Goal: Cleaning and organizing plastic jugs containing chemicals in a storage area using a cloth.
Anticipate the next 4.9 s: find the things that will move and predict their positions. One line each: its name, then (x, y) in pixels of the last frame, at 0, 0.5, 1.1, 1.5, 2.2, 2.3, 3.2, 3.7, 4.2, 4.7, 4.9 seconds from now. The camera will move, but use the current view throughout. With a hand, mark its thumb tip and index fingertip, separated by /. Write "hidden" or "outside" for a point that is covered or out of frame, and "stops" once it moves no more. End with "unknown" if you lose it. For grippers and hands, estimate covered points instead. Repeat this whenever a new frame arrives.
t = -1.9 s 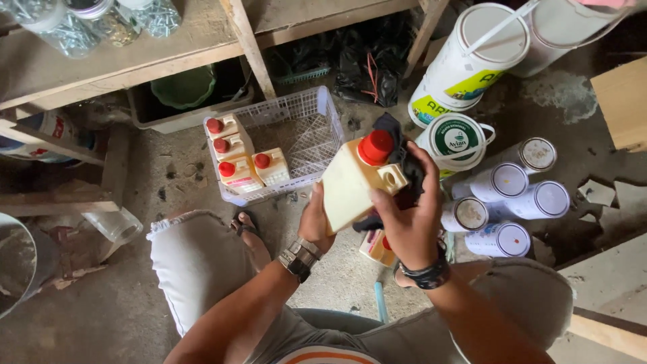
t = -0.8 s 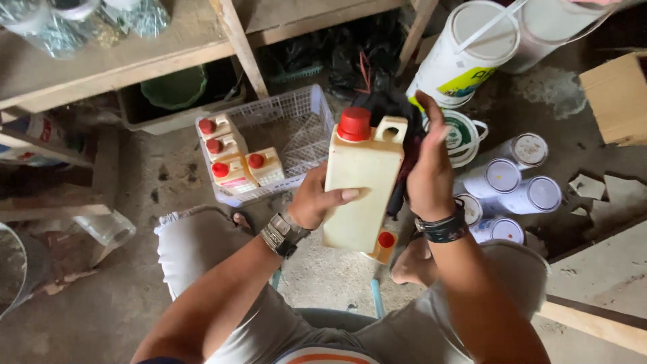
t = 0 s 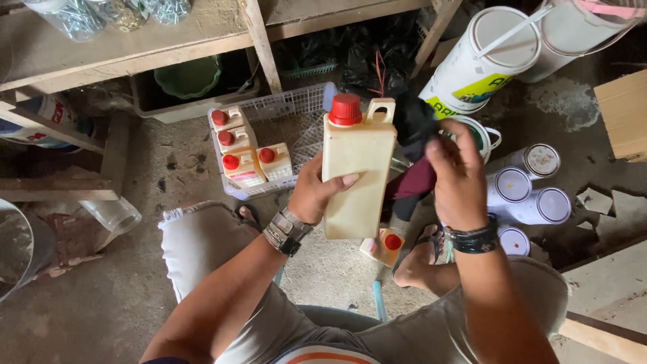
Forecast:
cream plastic jug with red cap: (357, 170) (352, 166) (351, 164) (352, 167) (357, 176) (356, 176) (346, 156) (361, 168) (359, 174) (363, 183) (365, 186)
black and maroon cloth: (414, 152) (413, 155) (427, 212) (370, 190) (381, 153) (379, 153) (368, 185) (392, 187) (384, 180) (393, 167) (402, 161)
left hand: (361, 176)/(352, 159) (357, 167)/(348, 155) (351, 168)/(345, 148) (358, 164)/(351, 166) (376, 182)/(361, 169) (373, 178)/(358, 172) (347, 156)/(342, 154) (346, 161)/(354, 139) (353, 161)/(369, 163) (375, 175)/(379, 180) (382, 190)/(376, 184)
right hand: (433, 146)/(436, 127) (419, 171)/(430, 131) (435, 205)/(431, 162) (385, 166)/(387, 148) (383, 151)/(390, 110) (382, 159)/(387, 123) (353, 206)/(368, 173) (383, 188)/(414, 155) (373, 192)/(393, 157) (383, 173)/(398, 142) (405, 156)/(411, 136)

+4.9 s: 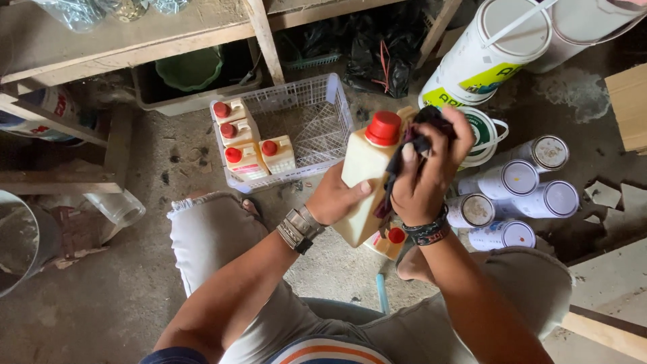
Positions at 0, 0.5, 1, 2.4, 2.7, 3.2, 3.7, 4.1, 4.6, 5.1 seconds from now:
cream plastic jug with red cap: (368, 178) (363, 181) (366, 180) (362, 142) (349, 136) (347, 135) (357, 172) (354, 166) (339, 145) (336, 140)
black and maroon cloth: (406, 152) (385, 165) (401, 157) (373, 180) (366, 187) (362, 178) (381, 151) (377, 164) (360, 189) (361, 186)
left hand: (386, 182)/(379, 176) (384, 180)/(374, 174) (382, 178)/(374, 177) (354, 125)/(369, 153) (328, 121)/(353, 149) (327, 132)/(351, 157) (358, 150)/(364, 173) (356, 146)/(365, 166) (319, 129)/(345, 143) (310, 124)/(338, 141)
right hand: (410, 147)/(416, 126) (378, 160)/(387, 144) (405, 148)/(409, 136) (351, 211)/(350, 187) (347, 218)/(340, 198) (341, 197)/(334, 174) (378, 152)/(378, 120) (366, 179)/(370, 147) (346, 210)/(342, 182) (343, 210)/(337, 183)

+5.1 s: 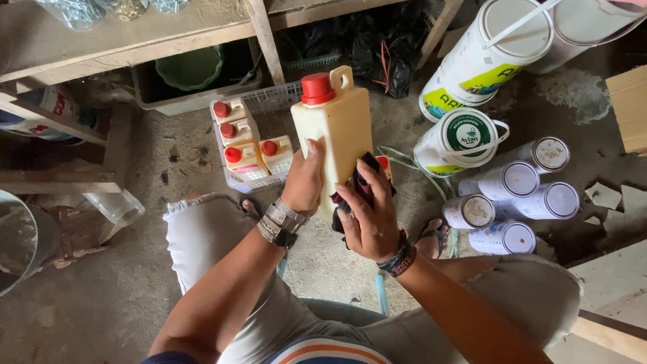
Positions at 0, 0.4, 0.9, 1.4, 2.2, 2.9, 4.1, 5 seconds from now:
cream plastic jug with red cap: (337, 142) (350, 168) (358, 170) (343, 158) (344, 156) (328, 143) (303, 130) (352, 163)
black and maroon cloth: (362, 188) (370, 168) (393, 159) (374, 192) (374, 206) (354, 218) (370, 185) (378, 178)
left hand: (311, 125)/(338, 143) (344, 149)/(354, 168) (351, 158)/(358, 170) (344, 155)/(341, 159) (349, 173)/(342, 153) (330, 149)/(322, 139) (270, 127)/(279, 126) (336, 154)/(352, 164)
right hand: (343, 212)/(337, 185) (366, 170)/(366, 137) (396, 144)/(404, 113) (385, 160)/(376, 149) (386, 176)/(368, 175) (351, 188)/(341, 185) (351, 203)/(349, 179) (368, 180)/(361, 146)

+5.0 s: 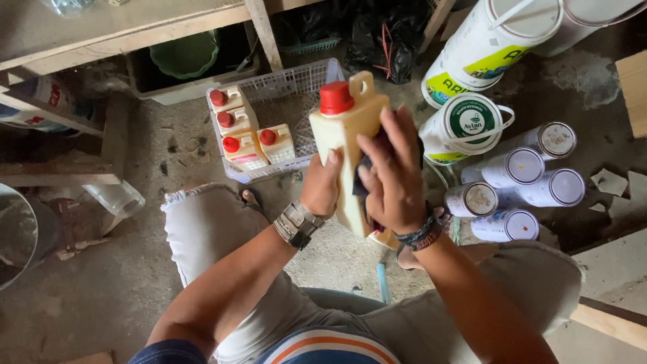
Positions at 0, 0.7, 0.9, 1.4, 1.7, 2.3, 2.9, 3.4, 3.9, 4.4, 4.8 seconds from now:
cream plastic jug with red cap: (350, 152) (372, 181) (374, 187) (381, 184) (374, 167) (354, 142) (338, 142) (340, 141) (369, 165) stops
black and maroon cloth: (376, 167) (414, 168) (423, 174) (428, 179) (413, 168) (388, 175) (361, 207) (370, 208) (392, 201) (418, 160) (408, 177)
left hand: (334, 143)/(350, 153) (356, 156)/(365, 168) (358, 164)/(378, 177) (347, 161)/(382, 151) (383, 162)/(372, 140) (355, 150)/(344, 129) (330, 141)/(325, 127) (332, 139)/(330, 132) (370, 158)/(362, 152) (369, 169)/(364, 147) (368, 173)/(365, 144)
right hand: (365, 170)/(358, 134) (404, 136)/(411, 92) (401, 166)/(407, 99) (402, 152)/(416, 105) (380, 140)/(411, 101) (368, 174)/(405, 130) (390, 165)/(372, 149) (393, 155)/(373, 148) (431, 137)/(413, 119) (421, 144)/(474, 97) (430, 143)/(417, 114)

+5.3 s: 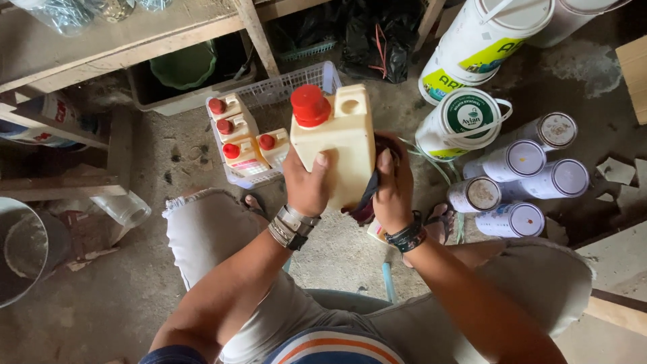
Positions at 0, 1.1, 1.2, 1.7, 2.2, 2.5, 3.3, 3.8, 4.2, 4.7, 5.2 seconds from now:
cream plastic jug with red cap: (336, 148) (325, 141) (330, 143) (362, 162) (355, 162) (345, 159) (374, 190) (367, 183) (351, 171) (344, 172) (330, 165)
black and maroon cloth: (368, 197) (367, 186) (365, 185) (396, 174) (387, 207) (375, 212) (391, 236) (389, 235) (382, 217) (383, 219) (377, 202)
left hand: (330, 146)/(325, 142) (319, 137)/(314, 131) (330, 143)/(318, 135) (358, 165)/(353, 149) (348, 160)/(347, 154) (340, 160)/(336, 147) (353, 212)/(369, 169) (351, 205)/(364, 154) (380, 209)/(322, 124) (382, 203)/(337, 143) (356, 190)/(326, 144)
right hand: (386, 147)/(381, 132) (378, 174)/(383, 149) (377, 179)/(385, 149) (421, 156)/(421, 121) (395, 161)/(394, 142) (382, 157)/(377, 149) (367, 179)/(351, 181) (365, 183)/(349, 187) (386, 174)/(372, 178) (383, 173)/(371, 178) (384, 188)/(391, 162)

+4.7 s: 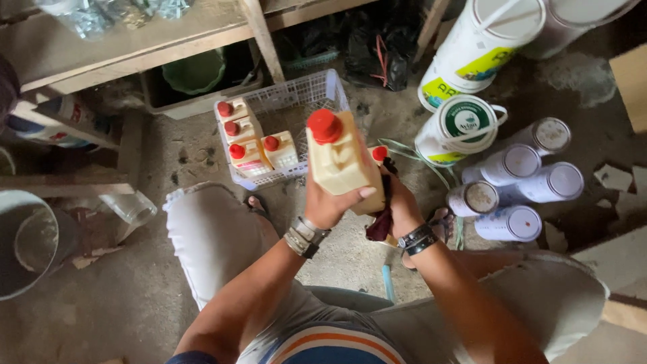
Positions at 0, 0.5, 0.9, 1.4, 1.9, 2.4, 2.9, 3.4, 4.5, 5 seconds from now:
cream plastic jug with red cap: (344, 164) (331, 157) (332, 160) (344, 180) (356, 199) (346, 186) (334, 168) (337, 172) (352, 194) (354, 198)
black and maroon cloth: (382, 214) (375, 193) (370, 183) (373, 174) (382, 167) (376, 165) (360, 196) (358, 185) (390, 176) (388, 183)
left hand: (380, 192)/(337, 137) (355, 180)/(328, 138) (348, 183)/(335, 150) (357, 204)/(360, 177) (368, 213)/(374, 179) (360, 194)/(360, 175) (337, 177)/(340, 154) (341, 179)/(351, 164) (358, 209)/(361, 183) (366, 215)/(368, 183)
right hand: (382, 169)/(371, 175) (382, 179)/(388, 156) (359, 221)/(366, 175) (360, 210)/(369, 166) (373, 193)/(376, 146) (361, 206)/(366, 166) (343, 246)/(336, 221) (340, 231)/(337, 197) (382, 184)/(385, 147) (368, 201)/(372, 169)

